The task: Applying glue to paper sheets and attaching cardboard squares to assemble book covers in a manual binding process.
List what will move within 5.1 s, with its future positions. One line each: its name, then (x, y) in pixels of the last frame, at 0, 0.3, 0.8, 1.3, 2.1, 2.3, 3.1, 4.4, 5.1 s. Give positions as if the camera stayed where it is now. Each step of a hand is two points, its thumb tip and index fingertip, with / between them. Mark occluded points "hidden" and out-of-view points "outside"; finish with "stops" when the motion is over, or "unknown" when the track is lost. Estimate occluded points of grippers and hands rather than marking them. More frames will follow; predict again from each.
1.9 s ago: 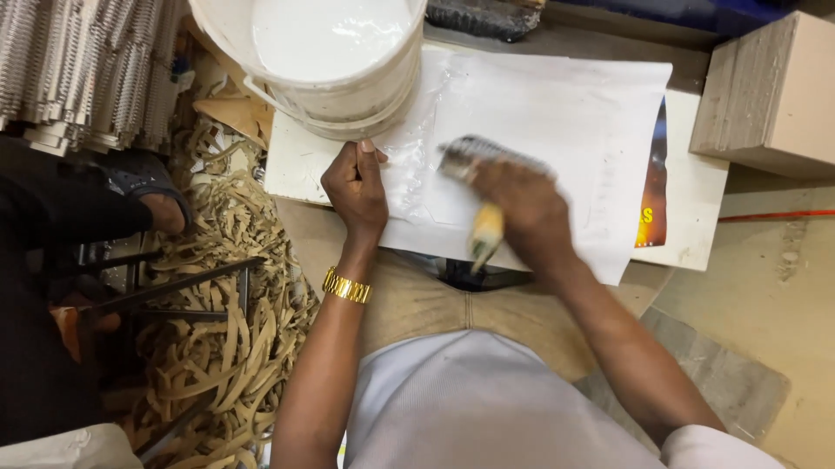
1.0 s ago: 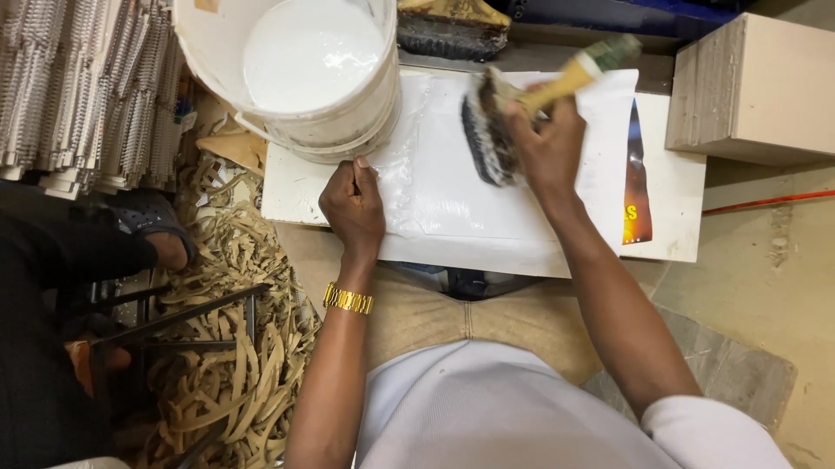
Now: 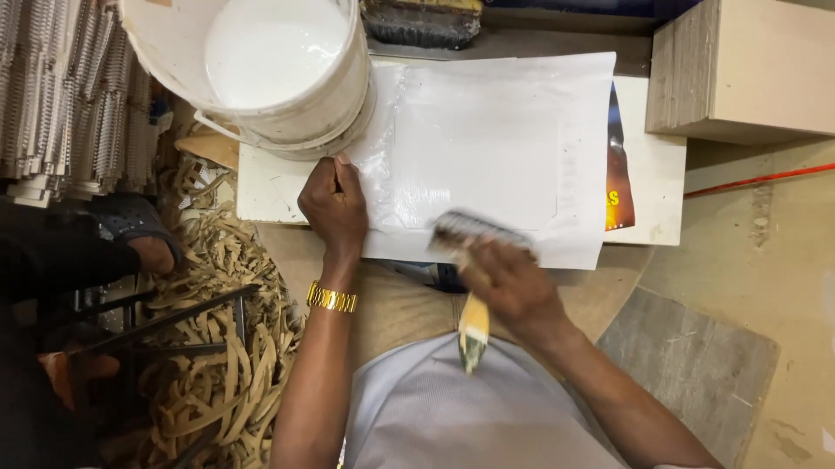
wide glue brush with yellow-green handle: (479, 264) (462, 251) (500, 33) (509, 54) stops
tan cardboard rectangle: hidden hidden hidden (798, 52) (769, 87) (763, 95) (493, 166) (479, 169) (479, 170)
left hand: (335, 155)/(351, 178) (333, 155)/(350, 178) (338, 156)/(348, 186) (344, 158)/(354, 189) (339, 158)/(355, 178) (359, 159)/(380, 162) (405, 196)/(406, 164) stops
right hand: (485, 266)/(468, 261) (463, 258)/(448, 243) (505, 48)/(508, 23) (771, 19)/(819, 16) unknown

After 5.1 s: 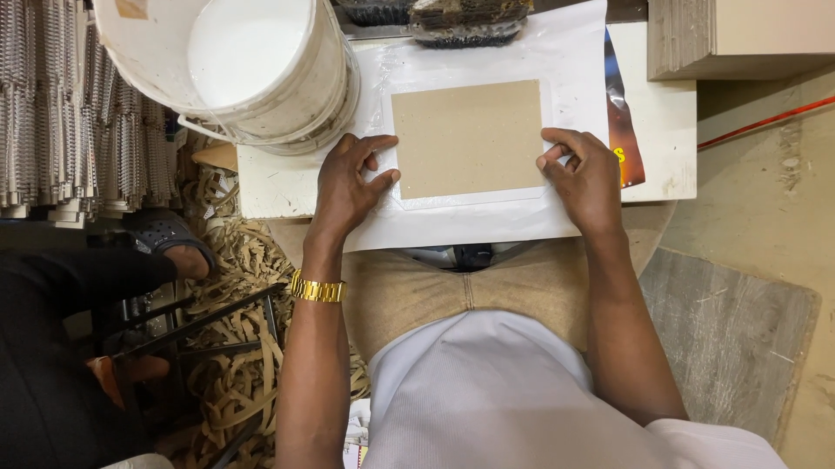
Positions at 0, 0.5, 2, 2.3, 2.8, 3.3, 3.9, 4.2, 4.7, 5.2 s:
left hand: (394, 174)/(393, 141) (395, 174)/(392, 141) (395, 174)/(394, 142) (396, 174)/(393, 142) (395, 175)/(394, 142) (396, 174)/(393, 142) (394, 174)/(393, 141) (395, 175)/(392, 142) (391, 175)/(393, 146) (446, 180)/(449, 151)
right hand: (544, 160)/(547, 135) (543, 160)/(546, 134) (544, 161)/(544, 134) (542, 161)/(545, 134) (545, 163)/(544, 136) (544, 163)/(543, 136) (543, 163)/(544, 134) (544, 161)/(545, 134) (542, 162)/(537, 141) (471, 206)/(466, 186)

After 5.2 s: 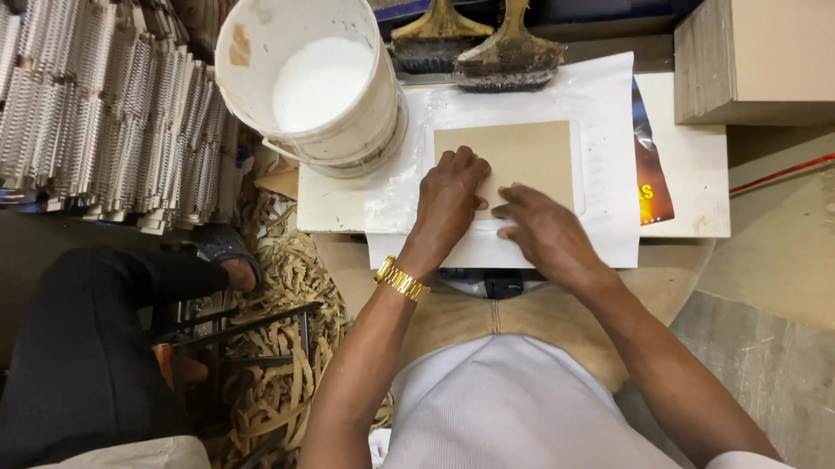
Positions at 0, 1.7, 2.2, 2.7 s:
tan cardboard rectangle: (505, 165) (513, 136) (518, 172) (525, 217)
cover sheet with white back and blue printed front: (505, 168) (500, 136) (512, 168) (529, 211)
left hand: (480, 206)/(484, 180) (472, 255)/(481, 241) (471, 247)/(482, 236) (458, 244)/(475, 253)
right hand: (502, 230)/(498, 211) (546, 192)/(544, 184) unknown

